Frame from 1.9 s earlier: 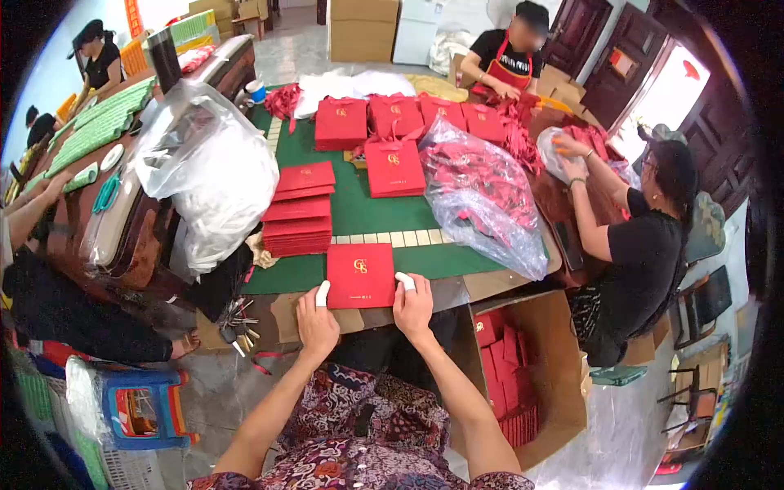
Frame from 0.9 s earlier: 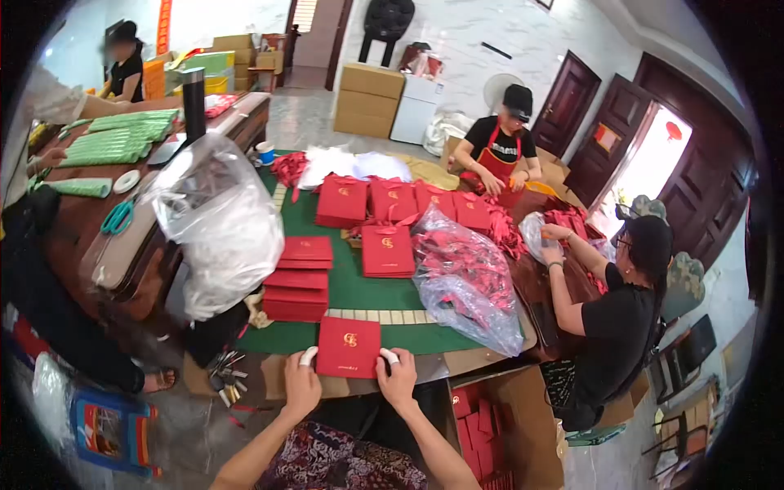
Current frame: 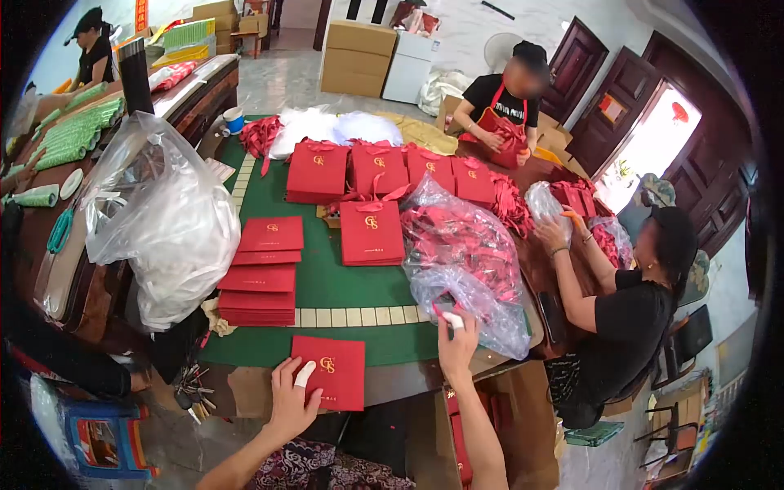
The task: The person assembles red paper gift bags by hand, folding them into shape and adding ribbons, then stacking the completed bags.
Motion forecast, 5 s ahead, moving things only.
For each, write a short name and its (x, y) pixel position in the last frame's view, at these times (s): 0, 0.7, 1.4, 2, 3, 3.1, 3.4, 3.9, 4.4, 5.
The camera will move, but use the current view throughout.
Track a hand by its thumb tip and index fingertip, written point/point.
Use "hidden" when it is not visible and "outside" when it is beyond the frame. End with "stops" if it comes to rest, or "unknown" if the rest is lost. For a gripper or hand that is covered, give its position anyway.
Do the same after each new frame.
red ribbon: (442, 315) (399, 344) (400, 343) (398, 344) (384, 361) (386, 360) (384, 358) (366, 362) stops
left hand: (318, 392)/(312, 365) (343, 376)/(343, 363) (340, 362)/(335, 336) (339, 358)/(339, 347) (334, 355)/(332, 349) (332, 353)/(329, 346) (327, 357)/(324, 343) (326, 387)/(332, 378) (311, 380)/(310, 364) (301, 371)/(299, 354)
right hand: (443, 320)/(448, 315) (351, 382)/(360, 367) (357, 358)/(359, 351) (351, 358)/(353, 351) (398, 340)/(400, 337) (424, 328)/(430, 329) (417, 323)/(423, 324) (339, 399)/(339, 386) (325, 387)/(327, 378) (317, 373)/(319, 366)

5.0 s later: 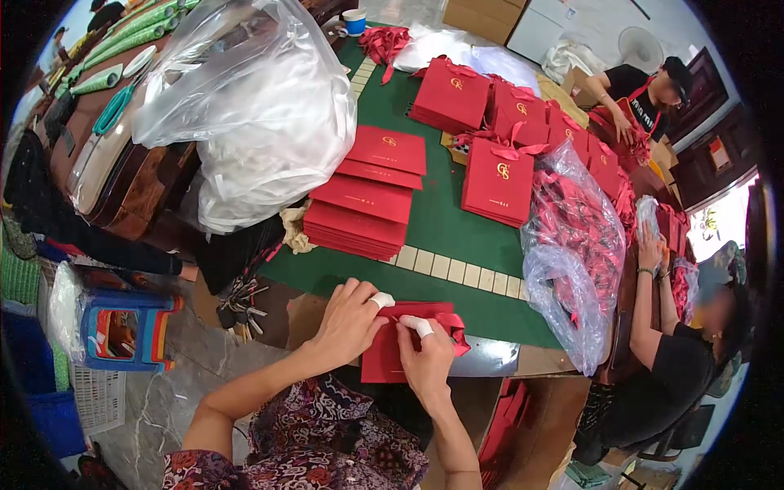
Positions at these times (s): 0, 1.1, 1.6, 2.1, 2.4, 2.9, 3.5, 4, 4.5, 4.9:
red paper gift bag: (402, 343) (408, 349) (406, 364) (407, 365) (409, 365) (400, 364) stops
red ribbon: (458, 336) (461, 340) (441, 360) (421, 378) (420, 381) (416, 379) (434, 360) (421, 369) stops
left hand: (382, 321)/(387, 300) (385, 333)/(391, 318) (392, 344)/(391, 329) (393, 349)/(399, 338) (391, 349)/(404, 340) (397, 330)/(398, 321) (399, 333)/(404, 319) (409, 347)/(413, 328) (411, 353)/(418, 347) (412, 346)/(415, 337)
right hand: (400, 327)/(406, 320) (406, 340)/(413, 332) (416, 330)/(421, 322) (412, 334)/(416, 330) (409, 336)/(406, 334) (404, 313)/(405, 315) (434, 322)/(442, 323) (427, 339)/(434, 333) (429, 345)/(436, 344) (431, 335)/(435, 332)

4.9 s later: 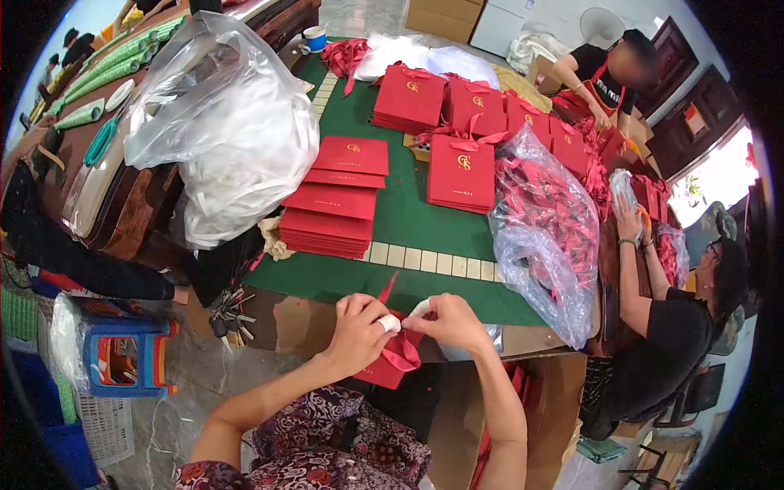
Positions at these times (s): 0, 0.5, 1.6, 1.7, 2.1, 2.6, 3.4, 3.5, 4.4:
red ribbon: (405, 360) (407, 369) (400, 335) (398, 335) (396, 338) (398, 343) (417, 311) (412, 312) (390, 279)
left hand: (392, 334)/(393, 325) (398, 345)/(394, 330) (390, 305)/(381, 282) (387, 296)/(373, 279) (392, 292)/(386, 290) (398, 300)/(395, 295) (373, 338)/(372, 290) (370, 336)/(369, 290) (400, 352)/(409, 323)
right hand: (408, 321)/(413, 319) (406, 329)/(406, 331) (417, 282)/(415, 286) (415, 285)/(413, 288) (413, 284)/(409, 283) (408, 289)/(402, 286) (452, 260)/(444, 261) (453, 269)/(448, 265) (496, 291)/(496, 281)

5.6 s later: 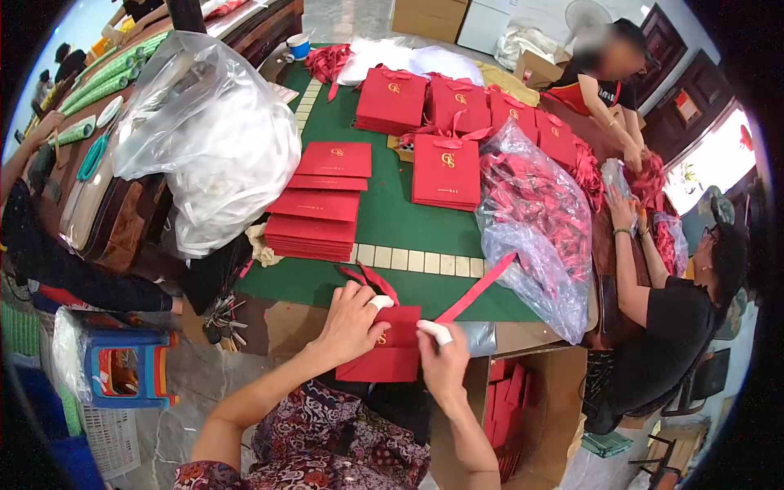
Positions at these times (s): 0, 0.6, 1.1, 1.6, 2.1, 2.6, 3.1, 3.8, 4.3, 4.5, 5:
red paper gift bag: (380, 345) (384, 349) (383, 347) (379, 351) (376, 346) (369, 348) (358, 339) (360, 338) (360, 339) (360, 339) (359, 346)
red ribbon: (371, 277) (379, 283) (377, 282) (379, 285) (392, 287) (383, 273) (380, 274) (383, 274) (384, 274) (382, 275) (388, 281)
red ribbon: (472, 293) (468, 295) (469, 296) (472, 295) (469, 303) (425, 312) (409, 330) (406, 332) (402, 335) (397, 348) (356, 363)
left hand: (387, 325)/(391, 301) (389, 330)/(399, 316) (382, 325)/(388, 311) (391, 332)/(391, 317) (392, 338)/(398, 327) (384, 321)/(378, 309) (399, 350)/(396, 314) (382, 352)/(387, 342) (383, 364)/(388, 350) (362, 353)/(367, 326) (342, 326)/(341, 305)
right hand: (421, 333)/(424, 325) (407, 325)/(413, 323) (406, 331)/(412, 323) (412, 317)/(415, 311) (405, 323)/(404, 324) (417, 296)/(419, 291) (416, 336)/(413, 321) (420, 316)/(419, 322) (418, 298)/(427, 300) (419, 311)/(427, 312) (361, 330)/(364, 319)

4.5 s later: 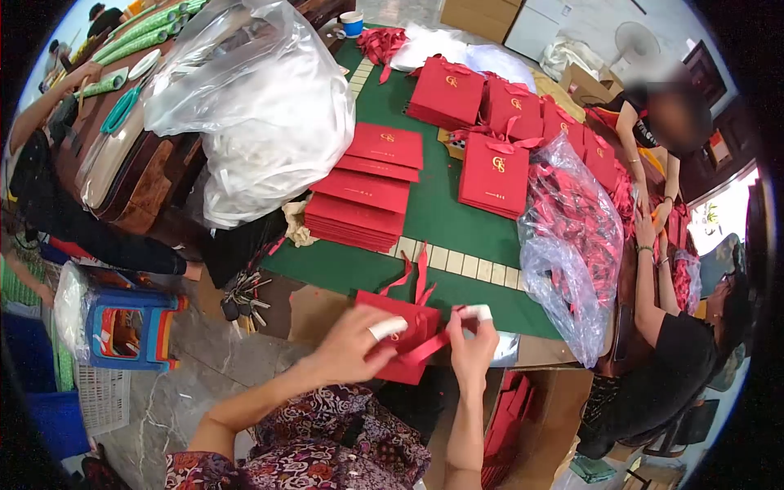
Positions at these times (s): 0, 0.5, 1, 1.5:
red paper gift bag: (393, 337) (388, 343) (396, 349) (406, 348)
red ribbon: (425, 349) (383, 360) (384, 368) (383, 366)
left hand: (392, 351)/(403, 324) (373, 320)/(376, 298) (380, 321)/(381, 313) (387, 323)/(386, 318)
right hand: (453, 315)/(461, 317) (393, 326)/(398, 315) (395, 331)/(401, 327) (394, 329)/(401, 326)

